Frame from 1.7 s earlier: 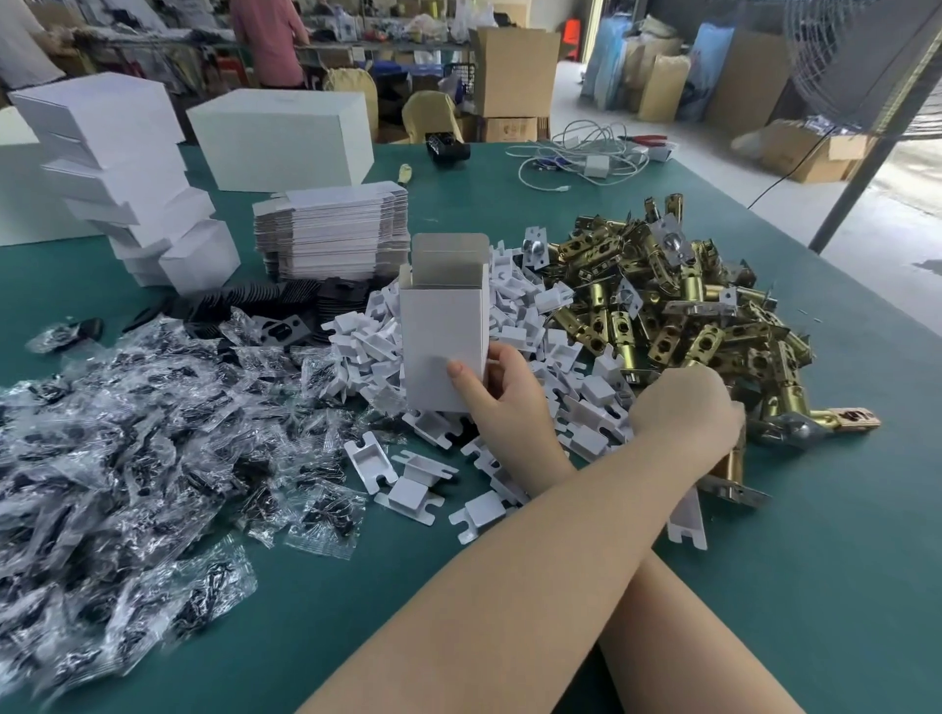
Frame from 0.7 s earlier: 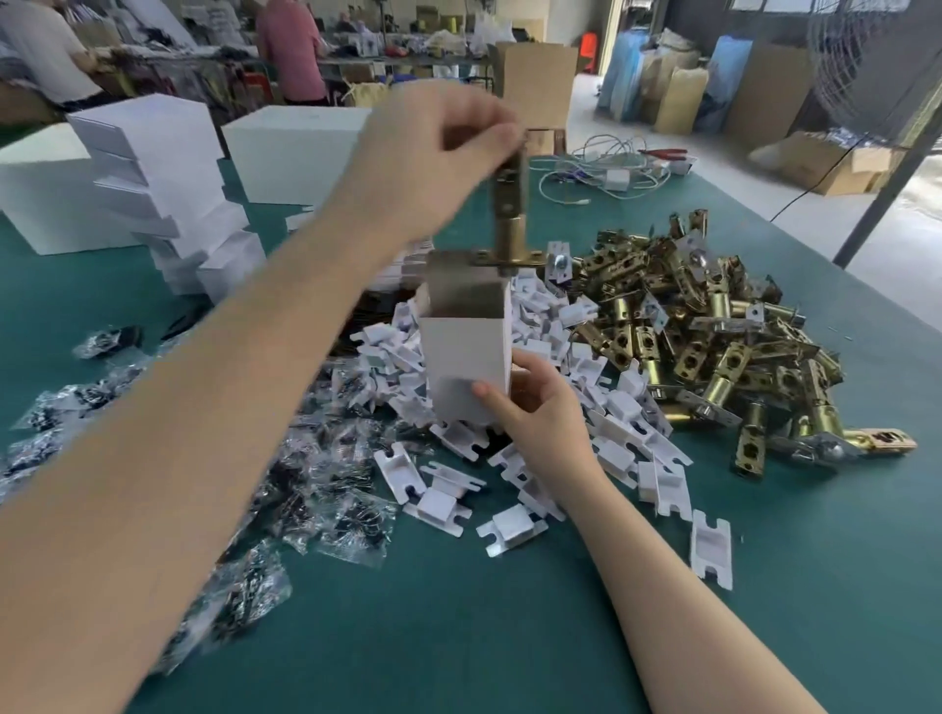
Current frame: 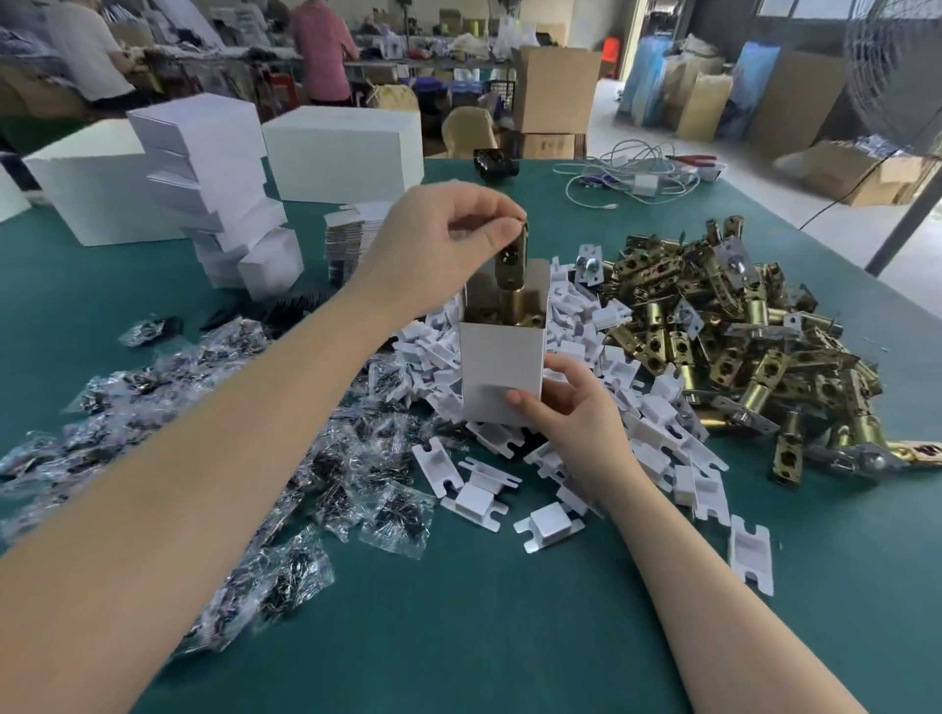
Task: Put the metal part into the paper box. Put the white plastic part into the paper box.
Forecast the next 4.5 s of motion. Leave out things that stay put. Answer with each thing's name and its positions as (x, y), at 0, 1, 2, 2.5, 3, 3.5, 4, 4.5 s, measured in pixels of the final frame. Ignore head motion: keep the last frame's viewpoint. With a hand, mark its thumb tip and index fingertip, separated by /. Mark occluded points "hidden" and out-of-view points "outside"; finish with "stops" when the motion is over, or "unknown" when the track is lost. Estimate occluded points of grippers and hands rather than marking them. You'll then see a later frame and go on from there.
white paper box: (503, 356) (491, 360) (494, 355) (489, 345) (483, 341) (511, 346) (489, 329) (477, 326)
brass metal latch: (512, 277) (496, 348) (487, 338) (482, 333) (492, 337) (503, 342) hidden hidden
white plastic part: hidden hidden (566, 268) (509, 263) (534, 280) (555, 294) (572, 306) (569, 338)
left hand: (511, 224)/(524, 214) (524, 391)/(482, 343) (511, 399)/(493, 361) (513, 381)/(491, 345) (505, 372)/(479, 341) (520, 386)/(500, 346) (501, 364)/(477, 324) (497, 357)/(467, 338)
right hand: (511, 393)/(524, 362) (524, 418)/(507, 375) (591, 251)/(590, 236) (550, 266)/(552, 278) (542, 273)/(509, 297) (549, 334)/(541, 342) (587, 278)/(582, 271) (526, 397)/(534, 372)

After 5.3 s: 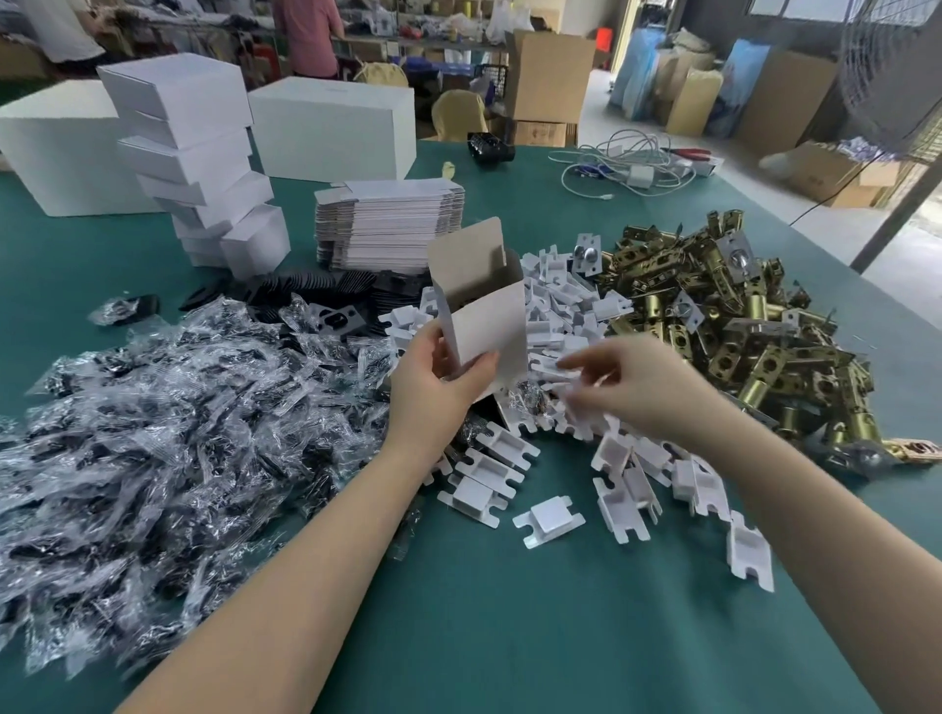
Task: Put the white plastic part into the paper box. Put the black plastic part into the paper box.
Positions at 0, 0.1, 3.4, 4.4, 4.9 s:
white paper box: (481, 312) (483, 311) (494, 374) (501, 316) (495, 331)
white plastic part: (567, 380) (594, 323) hidden hidden hidden
black plastic plate: hidden hidden (413, 198) (415, 232) (377, 181)
left hand: (493, 352)/(475, 318) (495, 354)/(478, 320) (498, 358)/(488, 340) (504, 354)/(485, 332) unknown
right hand: (563, 391)/(552, 370) (590, 311)/(582, 293) (433, 196)/(404, 218) (402, 228)/(413, 222) unknown

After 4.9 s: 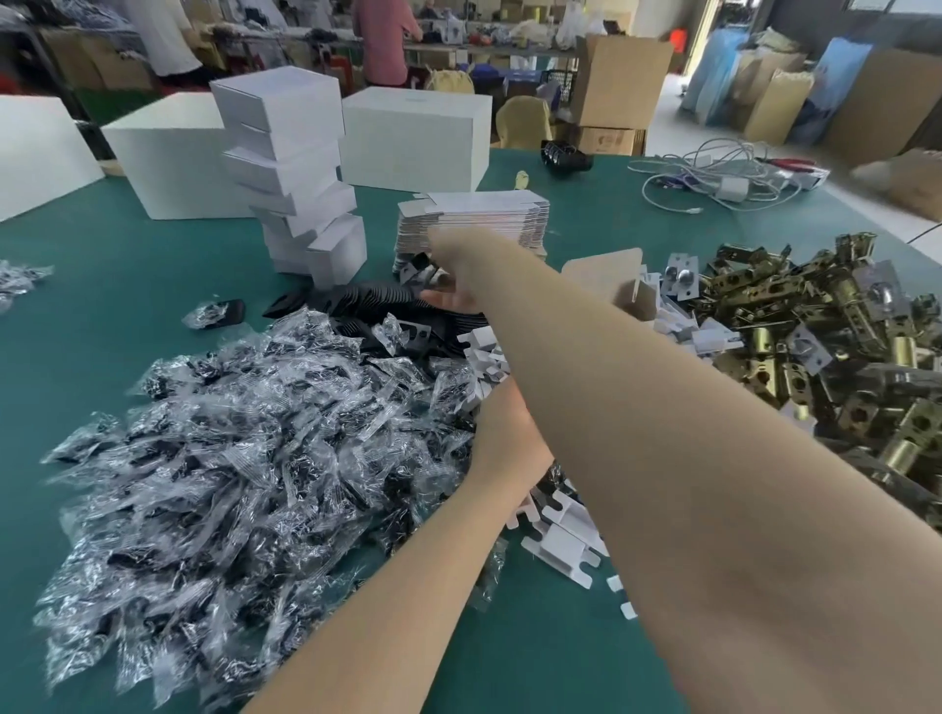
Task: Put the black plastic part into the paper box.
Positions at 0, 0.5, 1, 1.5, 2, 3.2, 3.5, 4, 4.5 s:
white paper box: (593, 365) (585, 382) (603, 352) (601, 350) (606, 351) (603, 366) (584, 387) (608, 351) (596, 382)
black plastic plate: (476, 198) (435, 131) (791, 346) (710, 355) (681, 398) (596, 334) hidden hidden hidden
small clear plastic bag of screws: hidden hidden hidden hidden hidden hidden hidden (364, 398) (455, 184)

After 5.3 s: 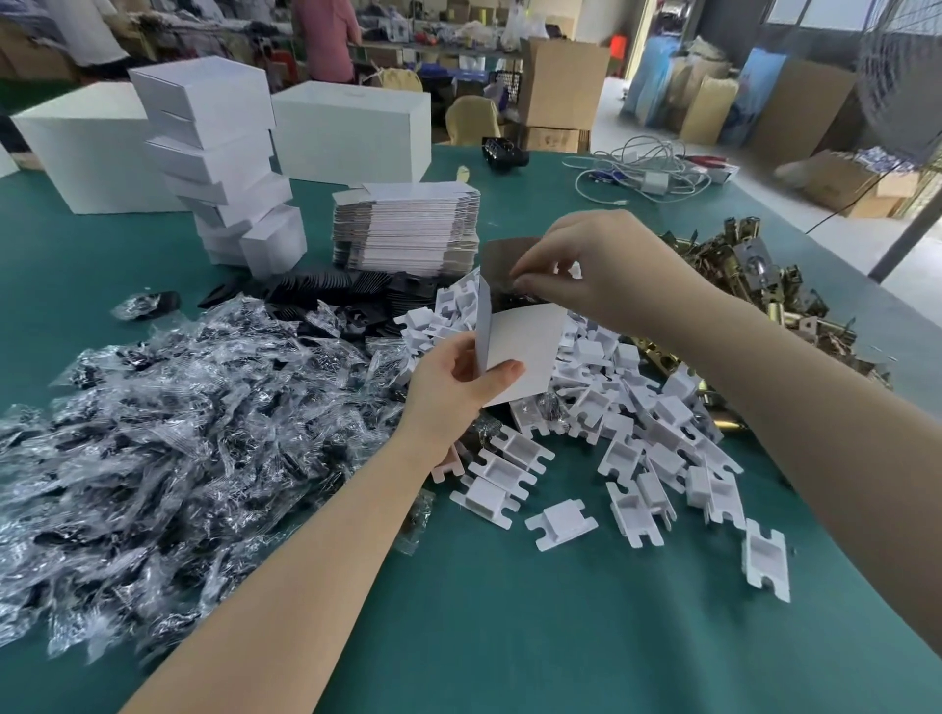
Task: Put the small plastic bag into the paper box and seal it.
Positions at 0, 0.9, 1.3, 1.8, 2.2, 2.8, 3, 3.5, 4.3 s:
left hand: (519, 363)/(506, 337) (518, 362)/(501, 336) (519, 364)/(503, 335) (519, 364)/(505, 336) (511, 354)/(507, 328) (497, 354)/(493, 286) (493, 347)/(487, 269) (497, 315)/(517, 304) (497, 302)/(516, 293)
right hand: (515, 278)/(506, 272) (513, 277)/(491, 281) (526, 291)/(503, 296) (542, 279)/(499, 292) (539, 305)/(554, 278) (545, 325)/(566, 274) (543, 331)/(543, 290) (570, 304)/(545, 297) (564, 323)/(559, 304)

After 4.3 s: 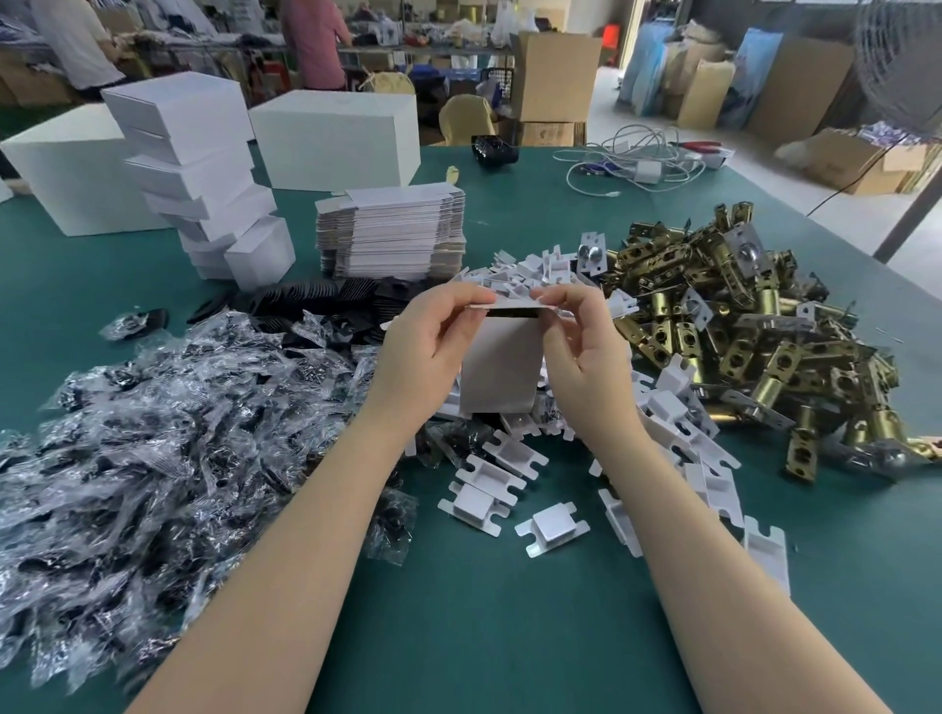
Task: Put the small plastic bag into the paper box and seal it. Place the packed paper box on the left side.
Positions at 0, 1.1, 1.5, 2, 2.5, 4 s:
white paper box: (502, 358) (498, 359) (499, 363) (498, 360) (503, 347) (298, 225)
left hand: (476, 305)/(495, 294) (494, 303)/(497, 286) (493, 312)/(495, 295) (493, 321)/(495, 305) (520, 402)/(501, 344) (287, 232)/(279, 222)
right hand: (547, 323)/(539, 304) (529, 302)/(527, 290) (524, 310)/(525, 301) (522, 336)/(525, 309) (509, 398)/(535, 290) (507, 397)/(511, 327)

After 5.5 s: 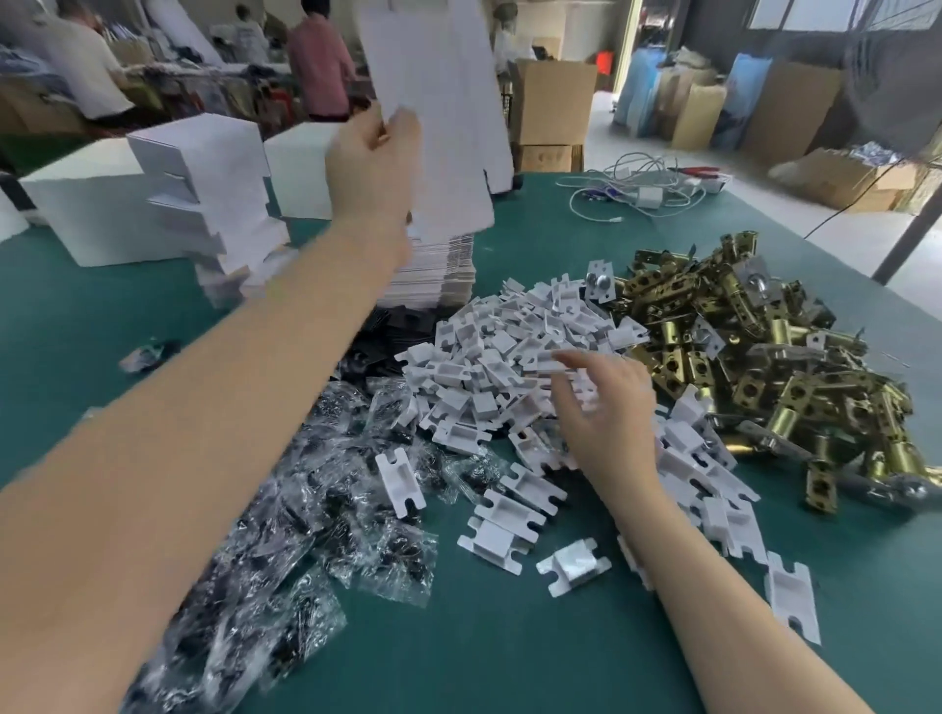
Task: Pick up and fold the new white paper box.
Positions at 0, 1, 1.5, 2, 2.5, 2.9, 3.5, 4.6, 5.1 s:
flat white paper box blank: (436, 115) (483, 346) (515, 357) (526, 354) (505, 350) (509, 353) (515, 354) (545, 355) (544, 340)
left hand: (405, 121)/(409, 145) (440, 346)/(457, 316) (526, 377)/(498, 323) (549, 415)/(506, 335) (527, 386)/(483, 329) (534, 385)/(488, 330) (532, 393)/(501, 354) (522, 367)/(508, 323) (491, 340)/(497, 321)
right hand: (554, 373)/(554, 352) (516, 401)/(508, 352) (550, 412)/(534, 374) (572, 398)/(554, 373) (548, 390)/(534, 361) (557, 398)/(551, 380) (552, 412)/(529, 357) (568, 398)/(584, 339) (585, 398)/(584, 331)

